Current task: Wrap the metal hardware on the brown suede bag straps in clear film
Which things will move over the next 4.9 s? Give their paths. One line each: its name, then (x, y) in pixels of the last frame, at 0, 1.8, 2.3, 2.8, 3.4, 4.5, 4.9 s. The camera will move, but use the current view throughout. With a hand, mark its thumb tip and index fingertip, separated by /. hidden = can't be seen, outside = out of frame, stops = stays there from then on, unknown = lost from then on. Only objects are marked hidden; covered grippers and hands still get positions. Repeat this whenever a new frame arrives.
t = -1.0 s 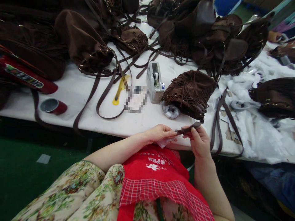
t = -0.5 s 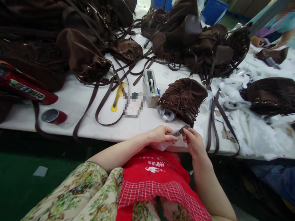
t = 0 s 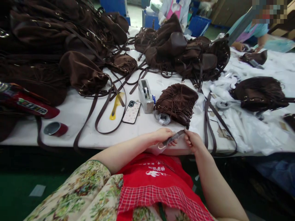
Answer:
clear film sleeve: (171, 140) (170, 143) (170, 143) (170, 143) (172, 128) (185, 129) (180, 131)

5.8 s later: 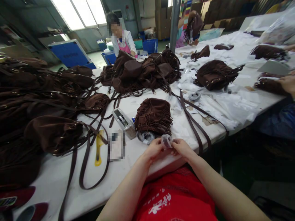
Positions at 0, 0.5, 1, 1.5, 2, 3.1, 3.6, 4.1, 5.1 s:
clear film sleeve: (166, 142) (166, 145) (165, 148) (165, 144) (169, 144) (164, 141) (162, 143) (163, 142) (160, 141)
small cardboard strip: hidden hidden hidden hidden hidden hidden hidden (197, 115) (172, 151)
left hand: (169, 145)/(169, 145) (167, 151)/(165, 151) (163, 151)/(163, 153) (166, 151)/(168, 149) (168, 147)/(172, 152) (164, 144)/(163, 149) (161, 144)/(161, 151) (159, 145)/(160, 150) (157, 144)/(160, 148)
right hand: (169, 144)/(169, 147) (168, 145)/(168, 146) (166, 147)/(166, 147) (162, 146)/(165, 145) (170, 141)/(173, 145) (178, 134)/(179, 138) (201, 114)/(202, 115) (200, 119)/(204, 120) (178, 153)/(181, 156)

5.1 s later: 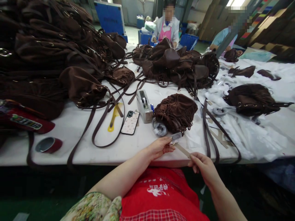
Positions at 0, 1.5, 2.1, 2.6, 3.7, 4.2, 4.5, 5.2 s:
clear film sleeve: (175, 137) (178, 139) (176, 143) (176, 141) (173, 144) stops
small cardboard strip: (183, 150) (174, 151) (173, 153) hidden hidden hidden hidden hidden
left hand: (173, 138)/(173, 142) (177, 142)/(173, 146) (177, 145)/(173, 145) (178, 142)/(173, 144) (171, 147)/(173, 132) (174, 146)/(173, 131) (174, 147)/(172, 143) (177, 150)/(174, 152)
right hand: (190, 155)/(189, 159) (174, 145)/(172, 148) (177, 146)/(173, 141) (177, 154)/(172, 150) (174, 146)/(174, 147) (175, 142)/(173, 142) (176, 140)/(175, 141) (174, 143)/(174, 144)

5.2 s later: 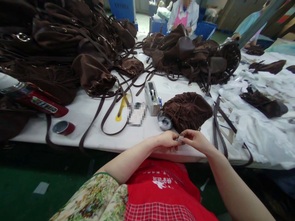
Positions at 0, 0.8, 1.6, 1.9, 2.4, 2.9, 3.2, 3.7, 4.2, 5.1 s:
left hand: (183, 145)/(180, 146) (182, 147)/(179, 148) (180, 140)/(178, 143) (178, 145)/(177, 146) (176, 148)/(177, 148) (176, 146)/(176, 149) (176, 146)/(177, 148) (176, 146)/(179, 148) (176, 146)/(179, 146) (178, 143)/(177, 145)
right hand: (181, 138)/(180, 138) (180, 140)/(178, 141) (188, 145)/(177, 139) (174, 112)/(170, 108) (154, 102)/(156, 104) (154, 109)/(157, 111) (161, 111)/(163, 112) (158, 113)/(164, 118) (158, 112)/(157, 114) (175, 134)/(174, 137)

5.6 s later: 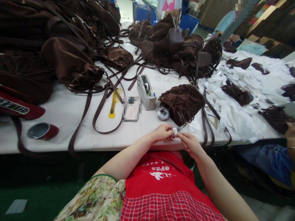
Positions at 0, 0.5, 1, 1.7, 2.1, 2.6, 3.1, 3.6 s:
clear film sleeve: (175, 131) (176, 131) (175, 129) (176, 130) (174, 130) (170, 126) stops
left hand: (175, 133)/(175, 135) (177, 133)/(176, 135) (174, 125)/(174, 131) (174, 127)/(174, 132) (172, 130)/(173, 134) (170, 130)/(169, 121) (170, 131)/(169, 123) (167, 134)/(167, 125)
right hand: (178, 135)/(175, 138) (176, 132)/(176, 139) (176, 135)/(174, 138) (173, 133)/(177, 138) (179, 127)/(175, 127) (176, 127)/(173, 126) (174, 129)/(168, 127) (172, 135)/(167, 132)

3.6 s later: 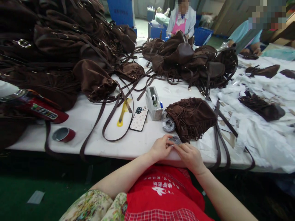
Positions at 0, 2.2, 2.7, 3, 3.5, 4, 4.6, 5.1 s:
brown suede fringed bag: (191, 117) (268, 91) stops
brown suede drawstring bag: hidden (214, 72) (210, 70) (208, 67) (192, 122) (185, 121) (187, 113) (187, 114)
clear film sleeve: hidden hidden hidden hidden hidden hidden (224, 145) (189, 151)
right hand: (178, 150)/(173, 146) (203, 82)/(204, 84) (217, 56)/(218, 61) (231, 50)/(230, 61) (182, 160)/(178, 168) (212, 133)/(213, 131) (220, 145)/(216, 146) (182, 158)/(177, 157)

